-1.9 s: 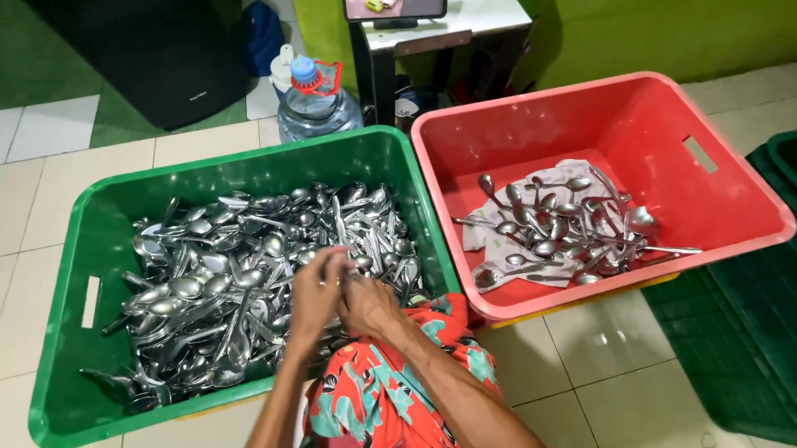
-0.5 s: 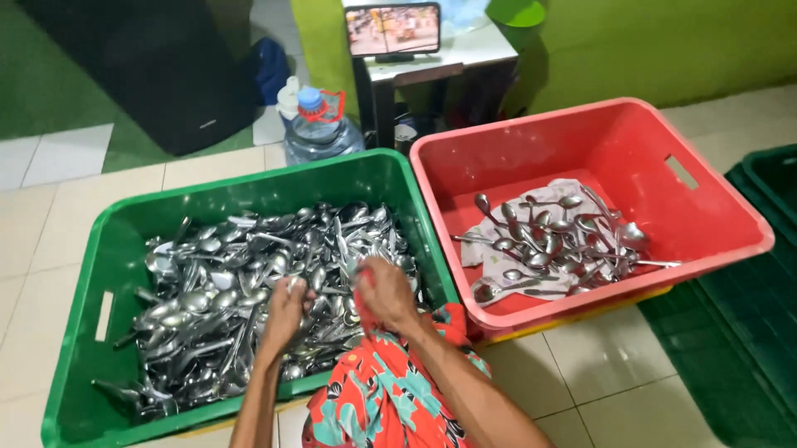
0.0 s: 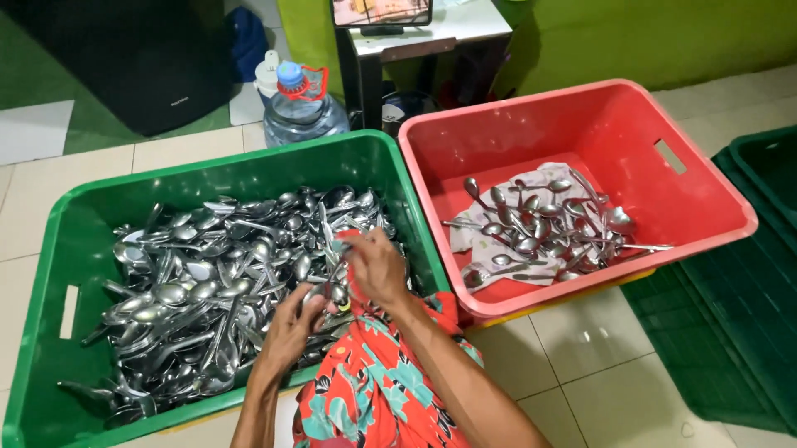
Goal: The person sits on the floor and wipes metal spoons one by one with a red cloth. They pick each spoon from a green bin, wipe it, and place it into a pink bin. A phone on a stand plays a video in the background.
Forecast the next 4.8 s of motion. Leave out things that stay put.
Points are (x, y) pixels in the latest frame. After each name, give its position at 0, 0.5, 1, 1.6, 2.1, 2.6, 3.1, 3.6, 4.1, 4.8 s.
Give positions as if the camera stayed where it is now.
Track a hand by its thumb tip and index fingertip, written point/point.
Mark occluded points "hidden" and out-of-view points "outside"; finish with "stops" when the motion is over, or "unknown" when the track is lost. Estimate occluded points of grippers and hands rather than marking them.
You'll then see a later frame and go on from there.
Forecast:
small bunch of metal spoons: (329, 286) (299, 280) (309, 283) (314, 275) (304, 273) (279, 265) (208, 249) (302, 254) (349, 211) (266, 252)
left hand: (321, 297)/(330, 301) (298, 290)/(297, 283) (313, 307)/(317, 296) (312, 274)/(317, 283) (290, 252)/(293, 263) (258, 242)/(261, 253) (194, 226)/(196, 234) (297, 224)/(300, 236) (344, 280)/(348, 267) (254, 243)/(281, 239)
right hand: (350, 251)/(343, 240) (382, 231)/(377, 239) (339, 299)/(321, 284) (325, 292)/(330, 285) (319, 289)/(332, 296) (316, 290)/(327, 298) (334, 255)/(336, 267) (305, 286)/(313, 301) (375, 230)/(363, 261) (313, 287)/(321, 309)

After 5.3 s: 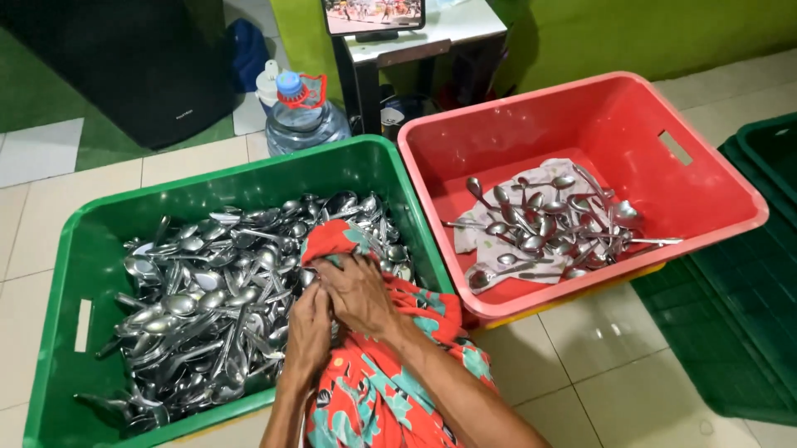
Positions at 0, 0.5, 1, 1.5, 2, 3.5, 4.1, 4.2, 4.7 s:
small bunch of metal spoons: (319, 281) (314, 268) (339, 287) (334, 266) (337, 256) (315, 275) (300, 281) (297, 280) (301, 261)
left hand: (323, 291)/(332, 303) (310, 291)/(318, 286) (335, 300)/(345, 301) (329, 292)/(344, 297) (330, 283)/(343, 271) (308, 255)/(324, 273) (268, 251)/(289, 260) (261, 253)/(285, 258) (305, 261)/(326, 265)
right hand: (325, 281)/(315, 263) (381, 234)/(377, 224) (351, 258)/(351, 254) (333, 265)/(326, 260) (338, 261)/(341, 261) (312, 287)/(315, 307) (327, 302)/(337, 317) (325, 302)/(341, 316) (317, 292)/(329, 307)

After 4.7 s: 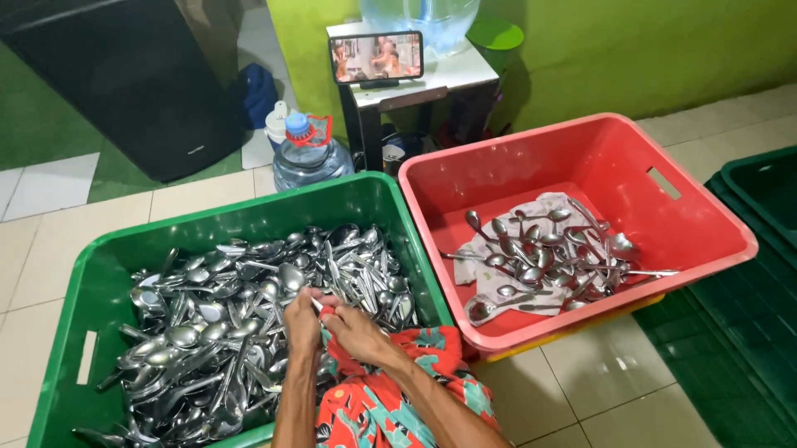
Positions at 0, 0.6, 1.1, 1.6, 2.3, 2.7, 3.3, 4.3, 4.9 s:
small bunch of metal spoons: (303, 289) (339, 283) (344, 302) (341, 311) (479, 269) (569, 242) hidden hidden hidden
small bunch of metal spoons: hidden hidden hidden hidden hidden hidden (296, 303) (280, 293) (326, 314)
left hand: (307, 289)/(327, 293) (329, 312)/(342, 312) (338, 321)/(348, 338) (346, 321)/(352, 310) (400, 264)/(381, 235) (321, 310)/(324, 310) (310, 315)/(302, 315) (286, 293)/(283, 307) (319, 319)/(322, 333)
right hand: (317, 319)/(329, 334) (337, 298)/(338, 291) (353, 282)/(357, 278) (356, 276)/(358, 273) (334, 343)/(344, 322) (367, 266)/(382, 266) (380, 268)/(379, 279) (372, 269)/(365, 282) (343, 296)/(341, 288)

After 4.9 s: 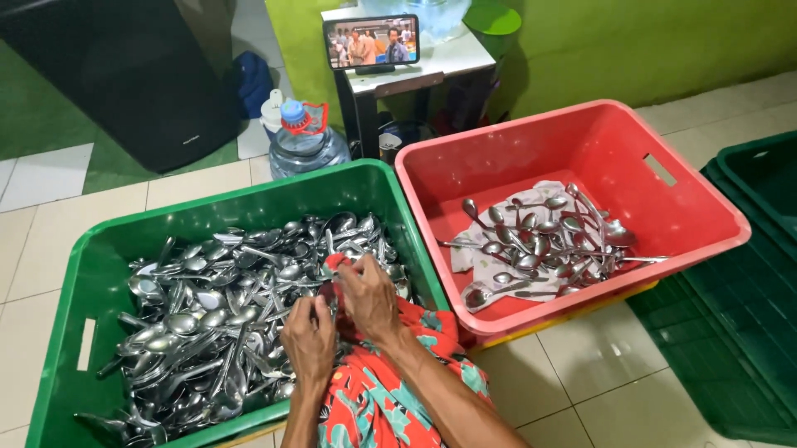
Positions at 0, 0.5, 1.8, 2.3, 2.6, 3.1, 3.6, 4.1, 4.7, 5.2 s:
red floral cloth: (389, 380) (385, 364) (380, 366) (384, 373) (384, 366) (391, 371) stops
small bunch of metal spoons: (326, 296) (267, 289) (289, 274) (314, 262) (340, 249) (334, 253) (340, 249) (327, 259) (333, 273) (345, 283)
left hand: (320, 301)/(323, 315) (260, 292)/(260, 296) (257, 253)/(259, 263) (305, 245)/(307, 251) (334, 262)/(352, 272) (342, 264)/(354, 272) (355, 277)/(348, 285) (335, 270)/(337, 265) (325, 287)/(337, 286) (341, 293)/(349, 300)
right hand: (343, 279)/(341, 270) (382, 245)/(370, 253) (355, 270)/(356, 264) (337, 291)/(337, 296) (353, 267)/(359, 268) (347, 274)/(352, 289) (360, 263)/(356, 273) (344, 285)/(348, 293) (355, 276)/(355, 261) (351, 278)/(353, 281)

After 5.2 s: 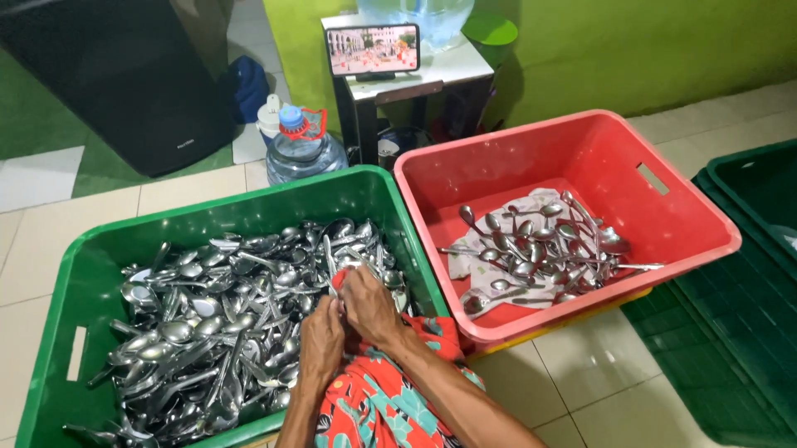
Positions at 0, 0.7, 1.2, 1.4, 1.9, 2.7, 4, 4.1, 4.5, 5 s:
small bunch of metal spoons: (339, 294) (326, 290) (348, 297) (341, 294) (339, 297) (346, 287) (319, 308) (338, 302) (332, 294) (312, 304)
left hand: (335, 304)/(343, 312) (333, 303)/(341, 312) (342, 307)/(345, 311) (335, 303)/(340, 306) (332, 305)/(337, 304) (337, 301)/(342, 303) (299, 286)/(300, 271) (319, 280)/(331, 268) (315, 278)/(335, 267) (291, 282)/(298, 278)
right hand: (345, 289)/(348, 292) (341, 287)/(332, 275) (363, 265)/(356, 261) (351, 277)/(341, 269) (347, 284)/(346, 278) (387, 258)/(379, 260) (370, 265)/(366, 277) (350, 278)/(337, 289) (337, 315)/(330, 293) (329, 318)/(352, 329)

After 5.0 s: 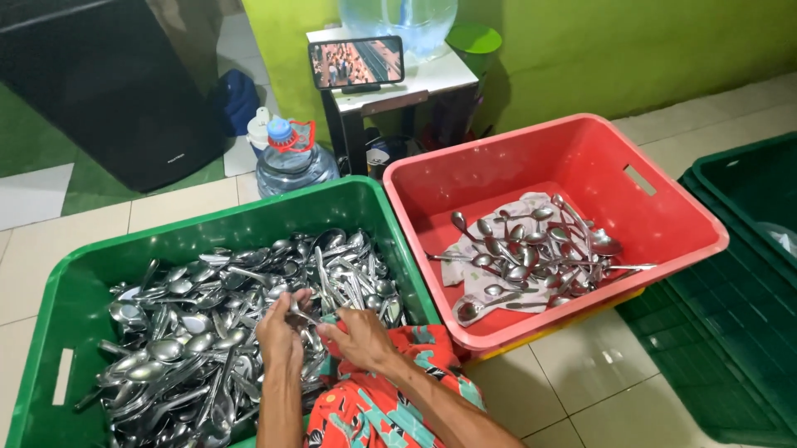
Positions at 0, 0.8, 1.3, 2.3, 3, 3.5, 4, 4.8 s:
red floral cloth: (384, 392) (387, 397) (382, 399) (364, 360) (363, 366) (377, 385) (377, 360) (372, 371)
small bunch of metal spoons: (306, 316) (344, 304) (446, 206) hidden hidden hidden hidden hidden
left hand: (284, 295)/(291, 290) (338, 314)/(349, 329) (388, 241)/(385, 214) (326, 272)/(331, 248) (339, 278)/(342, 290) (288, 270)/(293, 269) (315, 309)/(305, 295) (224, 281)/(223, 285)
right hand: (323, 329)/(347, 339) (348, 290)/(340, 277) (339, 321)/(335, 310) (333, 311)/(344, 251) (355, 267)/(349, 263) (360, 282)/(368, 286) (377, 253)/(393, 243) (382, 255)/(380, 253)

